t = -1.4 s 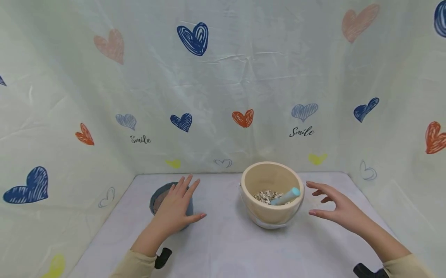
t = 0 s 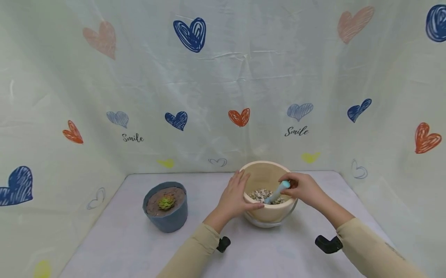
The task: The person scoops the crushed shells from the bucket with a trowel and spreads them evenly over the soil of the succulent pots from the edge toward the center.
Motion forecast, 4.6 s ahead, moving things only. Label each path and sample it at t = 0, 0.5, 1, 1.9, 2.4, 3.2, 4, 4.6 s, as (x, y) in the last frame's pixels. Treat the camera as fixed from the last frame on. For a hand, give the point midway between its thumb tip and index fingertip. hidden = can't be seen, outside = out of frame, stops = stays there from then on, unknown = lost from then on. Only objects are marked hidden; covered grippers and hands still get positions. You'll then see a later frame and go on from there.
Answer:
light blue trowel: (275, 195) (275, 192) (279, 185) (267, 187) (265, 186) (267, 189) (278, 193) (278, 194)
right hand: (279, 189) (281, 186) (287, 181) (278, 186) (275, 182) (277, 184) (284, 184) (282, 187)

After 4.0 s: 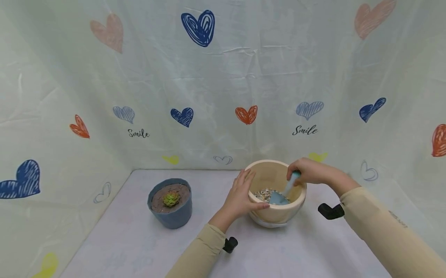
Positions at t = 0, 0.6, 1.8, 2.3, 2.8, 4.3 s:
light blue trowel: (285, 193) (285, 194) (279, 196) (276, 195) (276, 191) (279, 187)
right hand: (291, 185) (288, 187) (283, 192) (279, 189) (282, 184) (302, 183)

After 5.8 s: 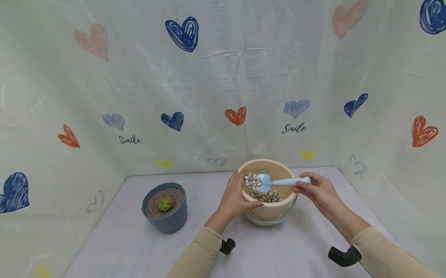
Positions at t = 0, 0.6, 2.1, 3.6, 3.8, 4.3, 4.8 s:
light blue trowel: (274, 183) (280, 183) (243, 178) (232, 186) (232, 185) (232, 187) (235, 190)
blue pot with succulent: (165, 208) (165, 208) (165, 208) (182, 208) (190, 208) (209, 210) (217, 211)
left hand: (252, 187) (251, 189) (162, 191) (170, 204) (179, 204) (197, 206) (205, 208)
right hand: (298, 180) (305, 181) (265, 172) (254, 180) stops

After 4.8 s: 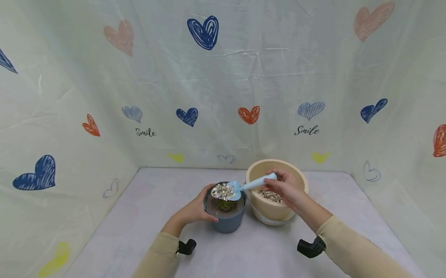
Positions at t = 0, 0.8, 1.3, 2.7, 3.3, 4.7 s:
light blue trowel: (245, 187) (237, 194) (234, 193) (233, 189) stops
right hand: (264, 179) (254, 184) (248, 181) (243, 173) (242, 171) (239, 169)

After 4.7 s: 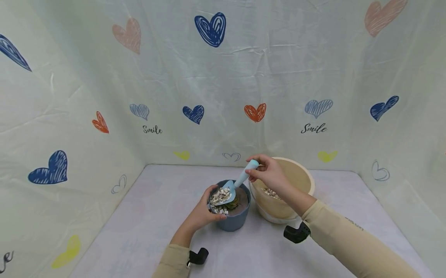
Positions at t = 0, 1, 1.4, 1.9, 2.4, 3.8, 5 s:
light blue trowel: (236, 185) (237, 184) (237, 183) (237, 184) (236, 183) (238, 191) (286, 168)
left hand: (219, 201) (220, 202) (220, 203) (221, 204) (219, 205) (219, 202) (241, 181)
right hand: (245, 166) (245, 163) (245, 163) (246, 162) (246, 161) (243, 167) (315, 156)

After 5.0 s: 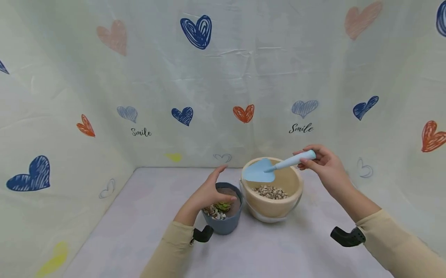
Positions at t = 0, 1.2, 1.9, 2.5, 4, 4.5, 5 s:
light blue trowel: (274, 168) (274, 173) (274, 174) (281, 183) (272, 188) (275, 184) (275, 183)
left hand: (230, 182) (258, 182) stops
right hand: (301, 155) (284, 167) (281, 170) (285, 174) (278, 179) (289, 174) (293, 173)

